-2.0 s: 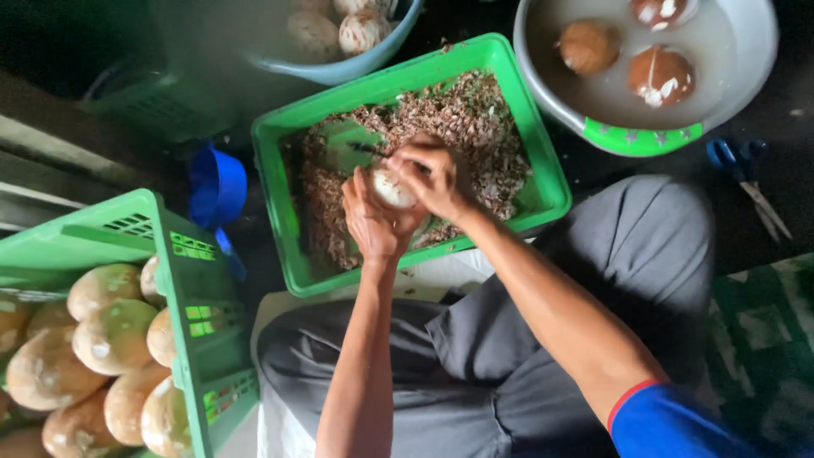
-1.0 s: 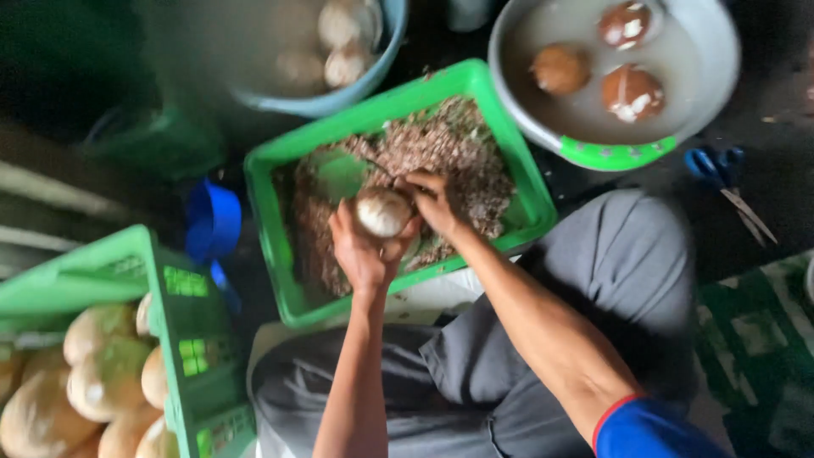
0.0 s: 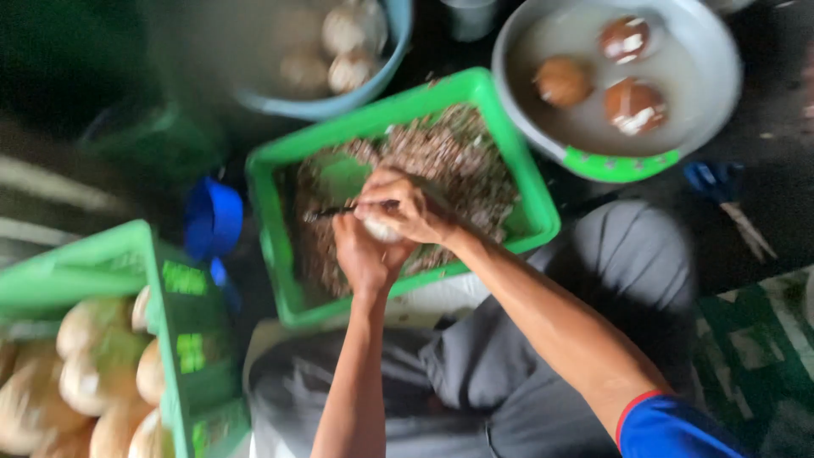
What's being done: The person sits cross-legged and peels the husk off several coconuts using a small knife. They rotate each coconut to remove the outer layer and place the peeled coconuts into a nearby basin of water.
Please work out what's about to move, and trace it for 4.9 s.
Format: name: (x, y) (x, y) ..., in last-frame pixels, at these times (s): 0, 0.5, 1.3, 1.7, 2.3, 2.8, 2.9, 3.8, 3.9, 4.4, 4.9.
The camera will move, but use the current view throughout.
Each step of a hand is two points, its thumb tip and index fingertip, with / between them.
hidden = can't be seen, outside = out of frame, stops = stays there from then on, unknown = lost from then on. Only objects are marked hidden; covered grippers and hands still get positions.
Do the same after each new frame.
partly peeled coconut: (383, 223) (389, 210) (404, 228) (392, 227) (399, 222) (398, 225) (394, 224) stops
small dark knife: (350, 209) (389, 176) (407, 190) (379, 219) (389, 188) (410, 186) (416, 182) (373, 217) (390, 190) (401, 185) (375, 195)
left hand: (419, 238)/(362, 207) (418, 237)/(364, 203) (440, 252)/(366, 191) (430, 237)/(378, 204) (433, 238)/(379, 203) (434, 239)/(378, 204) (428, 240)/(373, 205) (422, 233)/(368, 202) (425, 236)/(369, 201) (433, 241)/(374, 206) (424, 236)/(375, 201)
right hand: (361, 200)/(363, 199) (384, 194)/(386, 192) (411, 204)/(407, 197) (397, 218)/(394, 214) (393, 199)/(392, 194) (421, 191)/(416, 191) (420, 194)/(415, 195) (384, 222)/(381, 216) (394, 204)/(394, 200) (404, 197)/(402, 196) (380, 205)/(379, 201)

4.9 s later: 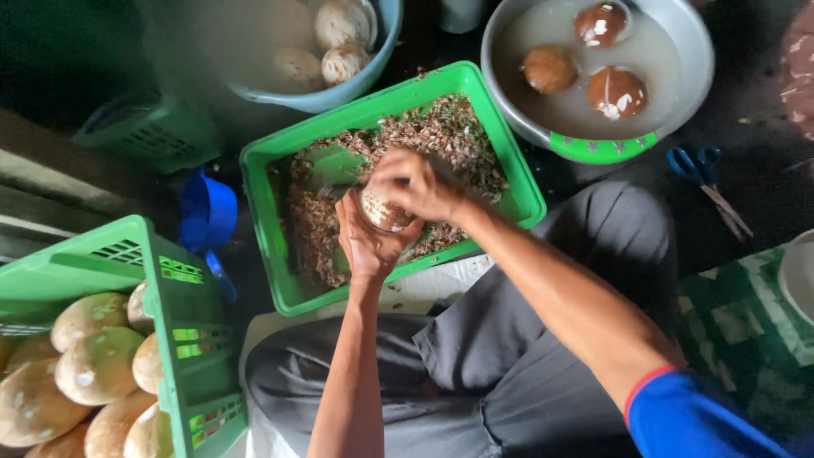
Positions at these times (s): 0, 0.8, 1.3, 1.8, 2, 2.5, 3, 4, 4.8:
small dark knife: (369, 183) (344, 211) (357, 202) (376, 188) (352, 187) (346, 189) (384, 170) (373, 163) (384, 180)
left hand: (417, 224)/(369, 192) (422, 225)/(369, 200) (415, 225)/(365, 199) (416, 222)/(348, 194) (420, 228)/(363, 201) (402, 212)/(360, 190) (413, 221)/(357, 192) (414, 226)/(363, 191) (416, 220)/(363, 184)
right hand: (374, 192)/(372, 190) (361, 198)/(360, 196) (367, 202)/(366, 195) (385, 195)/(382, 190) (362, 198)/(360, 196) (363, 205)/(357, 195) (385, 188)/(385, 184) (378, 177)/(380, 178) (384, 170)/(382, 175)

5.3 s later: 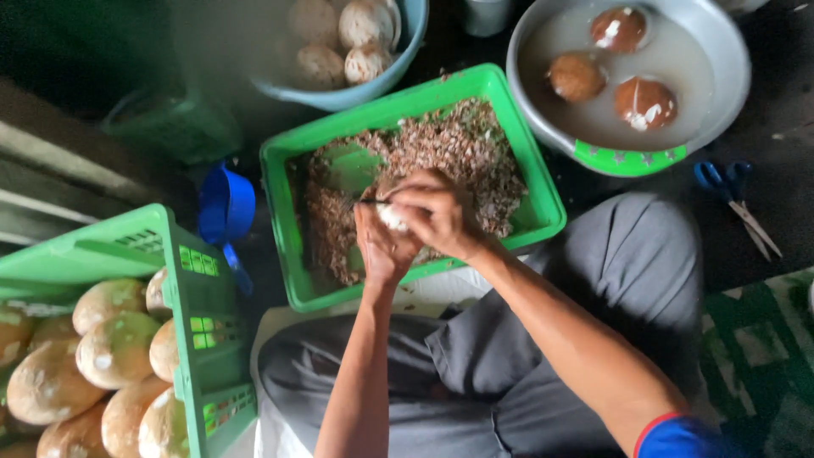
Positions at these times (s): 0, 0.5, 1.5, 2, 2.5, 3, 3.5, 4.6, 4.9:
partly peeled coconut: (397, 212) (399, 198) (396, 204) (402, 202) stops
small dark knife: (383, 202) (375, 168) (376, 181) (416, 171) (394, 161) (397, 162) (421, 166) (395, 164) (413, 167)
left hand: (434, 230)/(381, 194) (437, 220)/(381, 187) (436, 218)/(381, 189) (437, 221)/(376, 196) (435, 218)/(385, 181) (438, 223)/(384, 184) (441, 240)/(370, 166) (441, 223)/(383, 174) (445, 220)/(370, 180)
right hand: (395, 204)/(392, 201) (386, 185)/(384, 183) (388, 192)/(386, 188) (421, 178)/(420, 178) (395, 172)/(393, 166) (404, 178)/(400, 171) (426, 176)/(428, 170) (399, 176)/(396, 163) (417, 175)/(416, 169)

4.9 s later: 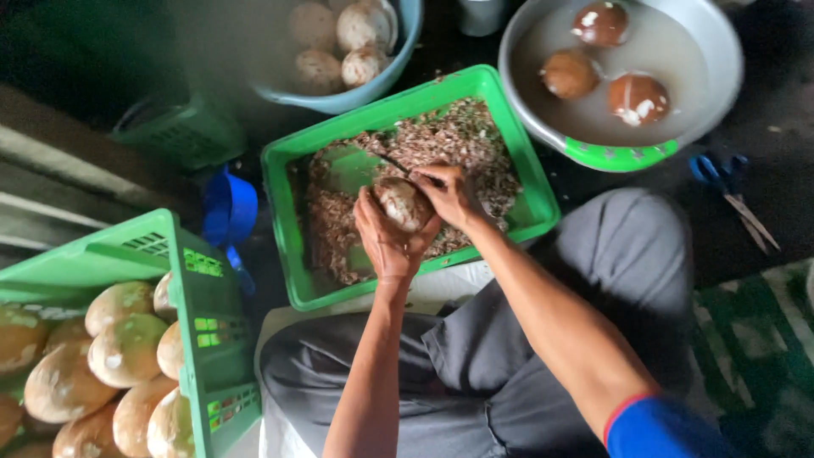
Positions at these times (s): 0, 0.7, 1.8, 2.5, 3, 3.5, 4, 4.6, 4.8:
small dark knife: (406, 170) (396, 174) (397, 174) (438, 151) (403, 169) (421, 162) (398, 179) (436, 140) (394, 181)
left hand: (438, 221)/(363, 183) (439, 232)/(378, 186) (433, 222)/(376, 183) (445, 223)/(378, 178) (430, 230)/(388, 189) (437, 218)/(386, 182) (429, 223)/(383, 187) (429, 219)/(380, 184) (420, 221)/(393, 182)
right hand: (410, 177)/(409, 172) (398, 185)/(395, 180) (399, 184)/(396, 182) (436, 165)/(436, 169) (407, 185)/(404, 178) (414, 171)/(417, 168) (411, 177)/(409, 179) (429, 155)/(429, 160) (409, 178)/(410, 185)

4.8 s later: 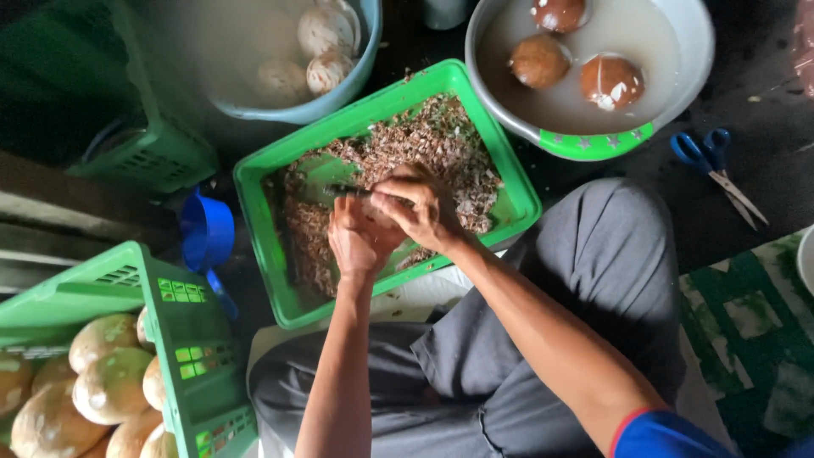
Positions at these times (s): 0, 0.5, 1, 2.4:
small dark knife: (362, 192) (384, 172) (384, 160) (365, 178)
left hand: (397, 227)/(366, 190) (389, 219)/(357, 189) (369, 213)/(355, 192) (401, 216)/(362, 193)
right hand: (377, 188)/(380, 194) (378, 181)/(380, 179) (380, 180)/(383, 186) (366, 181)/(366, 179)

